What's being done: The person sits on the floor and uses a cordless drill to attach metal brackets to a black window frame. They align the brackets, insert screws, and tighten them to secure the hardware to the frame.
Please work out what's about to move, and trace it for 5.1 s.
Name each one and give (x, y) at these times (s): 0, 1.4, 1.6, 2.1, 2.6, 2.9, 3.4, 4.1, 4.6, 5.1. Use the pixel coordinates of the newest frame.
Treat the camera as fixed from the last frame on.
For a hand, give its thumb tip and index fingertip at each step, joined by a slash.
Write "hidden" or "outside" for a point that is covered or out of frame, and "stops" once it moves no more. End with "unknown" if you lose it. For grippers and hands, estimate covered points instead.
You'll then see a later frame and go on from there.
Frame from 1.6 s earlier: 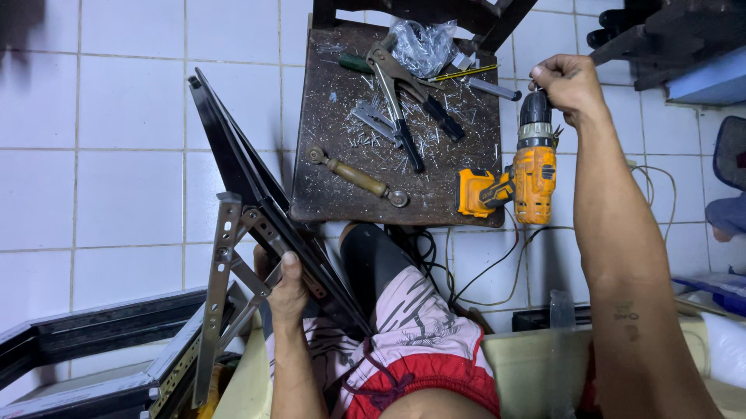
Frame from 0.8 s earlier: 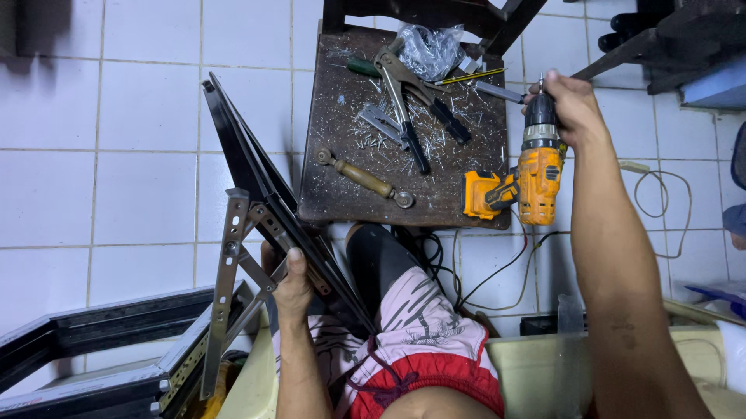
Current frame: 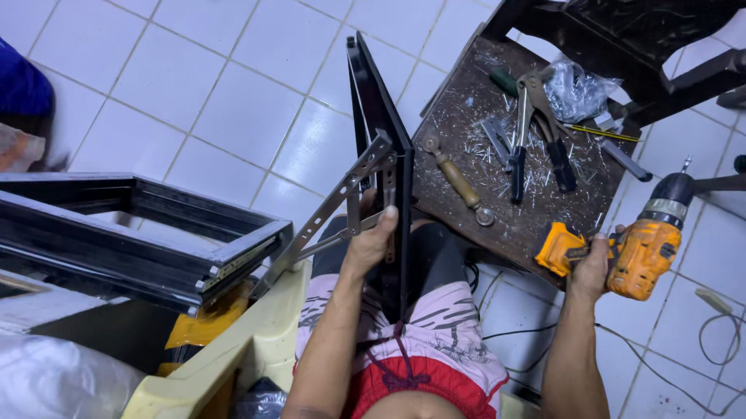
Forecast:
orange cordless drill: (647, 242) (503, 289) (503, 288) (506, 284) (508, 284) (509, 287) (507, 292) (501, 303) (489, 311) (495, 322)
black window frame: (390, 169) (391, 147) (389, 144) (388, 142) (389, 144) (387, 145) (386, 143) (377, 146) (374, 144) (369, 141)
metal hinge bracket: (352, 207) (362, 196) (361, 194) (362, 192) (362, 192) (361, 193) (363, 195) (360, 203) (359, 202) (353, 201)
small silver screw: (688, 161) (403, 163) (404, 162) (405, 161) (405, 160) (405, 162) (409, 165) (405, 171) (400, 170) (407, 175)
left hand: (394, 211)/(396, 202) (401, 194)/(406, 188) (399, 192)/(404, 190) (401, 192)/(404, 195) (400, 193)/(404, 194) (398, 193)/(401, 197) (400, 191)/(405, 187) (394, 193)/(398, 200) (393, 192)/(390, 208) (387, 187)/(388, 204)
right hand: (602, 236)/(616, 229) (468, 302)/(503, 275) (469, 302)/(503, 274) (471, 300)/(504, 273) (468, 296)/(502, 273) (469, 299)/(506, 275) (487, 307)/(508, 263) (481, 292)/(492, 257) (460, 303)/(474, 258) (474, 305)/(498, 260)

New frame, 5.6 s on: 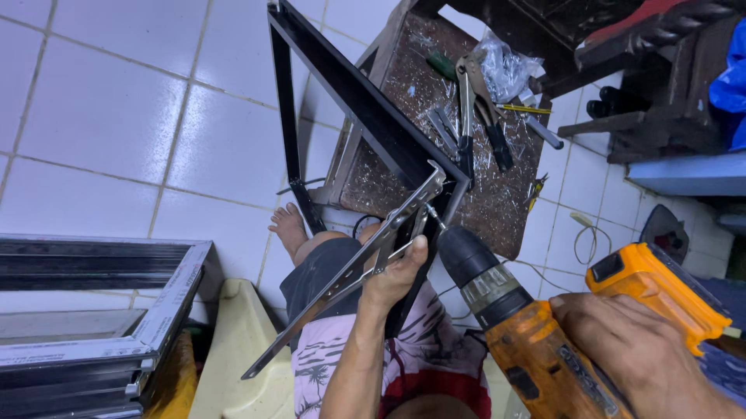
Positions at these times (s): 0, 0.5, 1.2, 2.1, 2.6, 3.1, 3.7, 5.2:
orange cordless drill: (536, 351) (546, 335) (557, 317) (597, 340) (637, 365) (603, 374) (586, 371) (587, 384)
black window frame: (382, 171) (388, 173) (391, 173) (391, 159) (410, 161) (420, 174) (422, 180) (407, 190)
metal hinge bracket: (378, 253) (381, 251) (382, 244) (345, 204) (374, 214) (388, 229) (389, 238) (381, 246)
left hand: (429, 237)/(420, 233) (432, 236)/(416, 251) (433, 235)/(422, 223) (423, 232)/(421, 223) (437, 240)/(422, 226) (450, 257)/(433, 235) (449, 265)/(433, 237) (443, 258)/(429, 241)
right hand: (579, 371)/(571, 325) (571, 361)/(567, 312) (571, 339)/(564, 292) (607, 365)/(635, 310) (633, 387)/(681, 324) (614, 399)/(651, 337) (595, 401)/(630, 340) (608, 408)/(636, 366)

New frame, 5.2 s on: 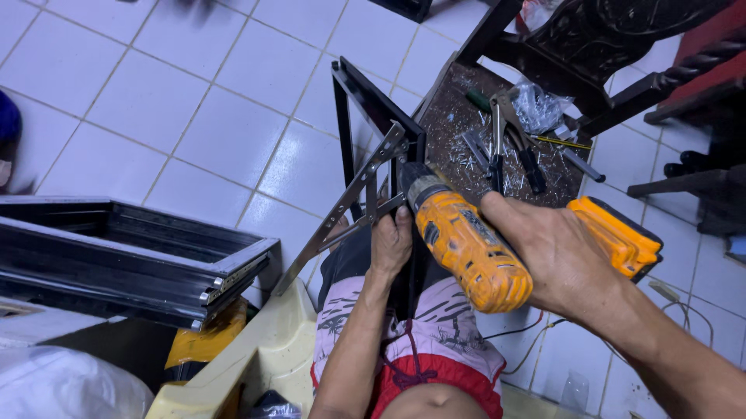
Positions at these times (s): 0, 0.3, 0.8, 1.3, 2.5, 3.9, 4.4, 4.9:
orange cordless drill: (455, 233) (498, 275) (531, 316) (530, 313) (530, 311) (542, 336) (577, 372) (580, 370)
black window frame: (390, 163) (405, 151) (438, 151) (442, 148) (442, 150) (457, 168) stops
metal hinge bracket: (365, 200) (372, 188) (408, 168) (413, 163) (410, 160) (425, 187) stops
left hand: (405, 203)/(402, 198) (410, 204)/(408, 194) (433, 205)/(420, 200) (439, 200)/(416, 203) (435, 197)/(405, 208) (504, 227)/(511, 216) (517, 222)/(516, 218) (483, 251)/(492, 251)
right hand: (476, 257)/(490, 216) (517, 313)/(527, 265) (518, 337)/(532, 321) (519, 335)/(531, 321) (518, 335)/(531, 319) (526, 357)/(543, 349) (555, 371)/(578, 363) (550, 377)/(571, 368)

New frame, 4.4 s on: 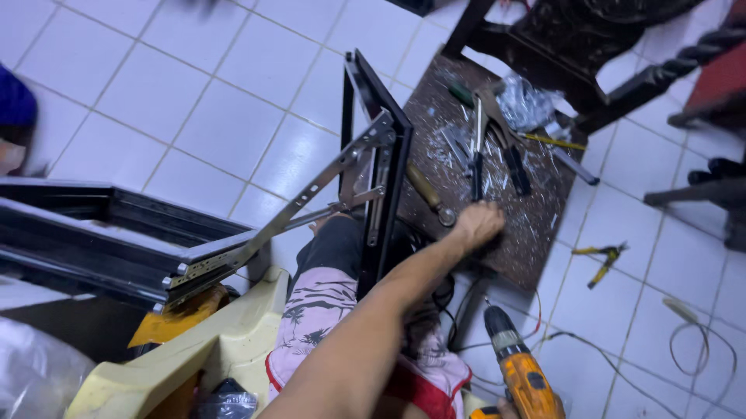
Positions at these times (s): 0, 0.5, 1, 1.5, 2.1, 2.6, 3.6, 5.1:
orange cordless drill: (525, 375) (518, 371) (485, 380) (465, 383) (468, 377) (443, 348) (424, 320) (416, 318)
metal hinge bracket: (326, 192) (326, 192) (326, 192) (326, 192) (326, 192) (326, 192) (339, 170) (328, 168)
small silver screw: hidden (448, 251) (418, 267) (394, 279) (396, 273) (386, 242) (382, 229) (374, 231)
left hand: (495, 216)/(495, 213) (424, 242)/(435, 241) (408, 257)/(418, 259) (386, 270)/(394, 274) (388, 266)/(400, 267) (381, 246)/(400, 244) (393, 187)/(378, 167) (388, 191)/(381, 191)
right hand: (502, 373)/(526, 365) (487, 376)/(507, 368) (463, 384)/(487, 376) (447, 391)/(477, 382) (450, 383)/(477, 374) (475, 343)/(446, 335) (421, 336)/(440, 315) (414, 336)/(430, 312)

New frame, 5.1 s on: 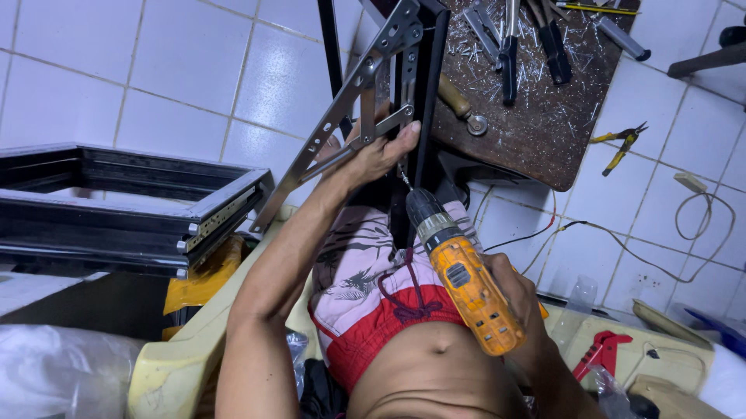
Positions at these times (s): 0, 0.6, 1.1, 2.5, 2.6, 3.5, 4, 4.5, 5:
orange cordless drill: (462, 272) (445, 267) (442, 257) (432, 250) (446, 246) (459, 273) (511, 280) (488, 203) (469, 199)
metal hinge bracket: (362, 111) (364, 113) (365, 118) (367, 111) (361, 113) (388, 115) (378, 116) (352, 133) (352, 137)
left hand: (419, 129)/(406, 127) (407, 143)/(417, 129) (406, 149)/(414, 136) (394, 135)/(414, 126) (400, 139)/(412, 128) (415, 158)/(402, 155) (418, 155)/(405, 115) (422, 134)/(423, 118) (429, 138)/(414, 122)
right hand: (461, 292)/(476, 266) (463, 286)/(471, 281) (432, 302)/(460, 267) (436, 291)/(458, 257) (452, 275)/(463, 261) (457, 293)/(475, 268) (498, 307)/(516, 278) (492, 241)/(516, 217) (489, 239)/(517, 209)

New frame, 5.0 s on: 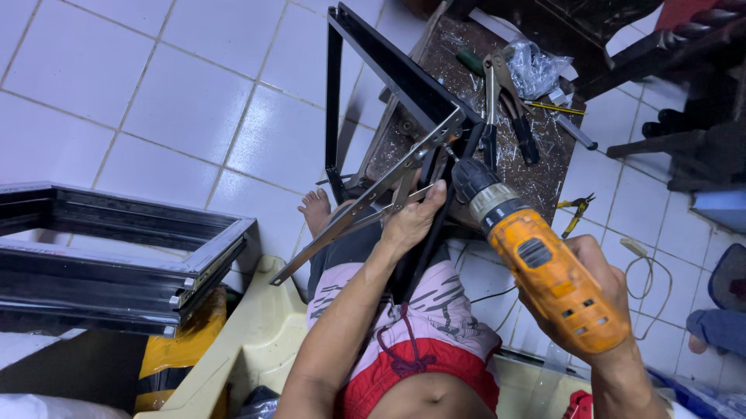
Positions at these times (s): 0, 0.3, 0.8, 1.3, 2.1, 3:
orange cordless drill: (532, 250) (528, 244) (538, 245) (659, 276) (623, 197) (640, 221)
black window frame: (417, 149) (418, 150) (420, 145) (443, 180) (464, 178) (438, 190)
metal hinge bracket: (399, 189) (403, 186) (408, 180) (417, 211) (431, 203) (436, 209)
left hand: (444, 189)/(426, 173) (445, 187)/(433, 180) (449, 186)/(439, 181) (436, 275)/(421, 244) (383, 259)/(371, 252) (380, 267)/(345, 232)
right hand: (516, 283)/(542, 256) (555, 270)/(564, 237) (573, 265)/(576, 228) (597, 266)/(585, 274) (567, 187)/(589, 184) (456, 242)/(432, 227)

